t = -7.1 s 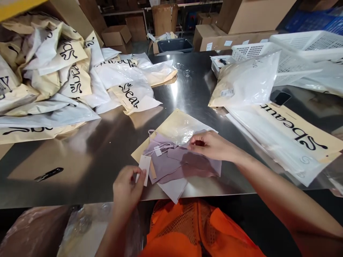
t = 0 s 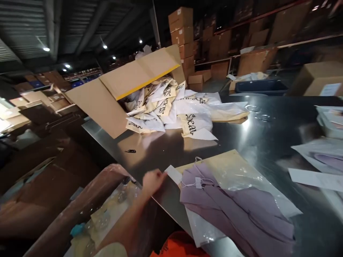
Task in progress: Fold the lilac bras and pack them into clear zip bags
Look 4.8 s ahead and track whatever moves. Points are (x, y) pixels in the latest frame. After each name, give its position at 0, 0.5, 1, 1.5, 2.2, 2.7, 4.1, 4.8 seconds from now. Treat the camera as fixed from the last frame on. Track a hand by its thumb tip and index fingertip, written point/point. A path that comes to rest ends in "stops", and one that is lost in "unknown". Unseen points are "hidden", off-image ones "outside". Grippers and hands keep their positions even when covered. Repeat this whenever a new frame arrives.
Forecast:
lilac bra with tags: (236, 211) (236, 211) (236, 211) (226, 208) (224, 212) stops
black thread snips: (130, 151) (141, 154) (226, 227) (223, 222) (214, 211) (216, 212) (218, 213) (217, 215)
left hand: (163, 171)/(159, 177) (144, 151)/(141, 153) (192, 225)/(184, 216) (196, 193)/(191, 195) (201, 209)/(197, 204) (201, 210)/(198, 201) (203, 216)/(200, 207) (203, 217)/(203, 211)

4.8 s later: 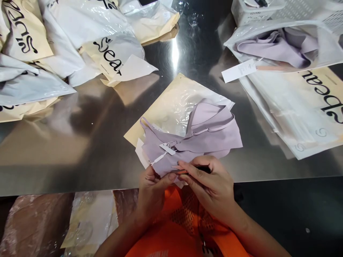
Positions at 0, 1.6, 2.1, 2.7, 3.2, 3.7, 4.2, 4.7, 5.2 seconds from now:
lilac bra with tags: (190, 141) (187, 147) (186, 146) (185, 146) (182, 146) (180, 144) (182, 144) stops
black thread snips: (194, 170) hidden (266, 144) stops
left hand: (176, 172)/(173, 163) (157, 174)/(159, 168) (152, 172)/(151, 172) (155, 170)/(157, 176) (149, 164)/(152, 171) (153, 163)/(156, 171) (158, 167)/(161, 179) (156, 165)/(159, 179) (158, 170)/(163, 171)

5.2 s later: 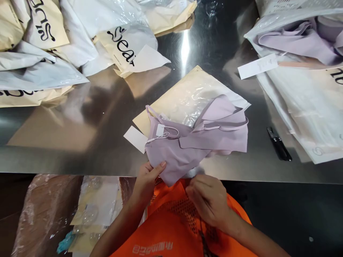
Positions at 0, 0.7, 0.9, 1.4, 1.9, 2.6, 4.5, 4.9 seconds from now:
left hand: (167, 161)/(170, 163) (158, 157)/(152, 152) (167, 157)/(160, 143) (171, 159)/(162, 164) (174, 169)/(169, 173) (170, 160)/(166, 163) (172, 165)/(166, 171) (175, 163)/(168, 171)
right hand: (189, 185)/(193, 199) (183, 176)/(188, 184) (182, 179)/(190, 171) (176, 184)/(175, 183) (176, 177)/(174, 184) (175, 188)/(178, 190) unknown

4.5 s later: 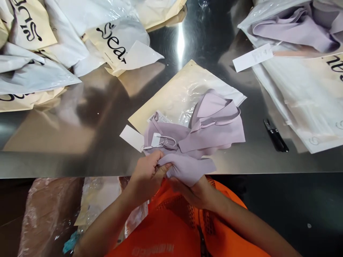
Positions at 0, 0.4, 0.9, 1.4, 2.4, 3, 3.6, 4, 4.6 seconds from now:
lilac bra with tags: (193, 139) (193, 140) (192, 141) (192, 140) (191, 137) (191, 138) (194, 137) (193, 141) (180, 140)
left hand: (170, 163)/(164, 169) (172, 160)/(165, 168) (173, 160)/(167, 170) (177, 166)/(172, 168) (168, 172)/(169, 149) (162, 160)/(162, 141) (164, 151)/(164, 135) (170, 183)/(179, 181) (91, 157)/(100, 138)

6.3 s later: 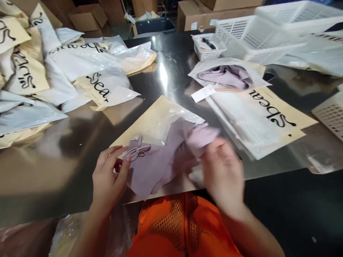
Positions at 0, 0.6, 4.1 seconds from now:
lilac bra with tags: (166, 157) (160, 157) (203, 175)
clear and cream zip bag: (160, 128) (160, 128) (148, 148)
left hand: (128, 157)/(127, 149) (132, 183)/(132, 198) (153, 174)/(158, 147)
right hand: (204, 148)/(197, 148) (163, 152)/(160, 146) (204, 172)/(195, 165)

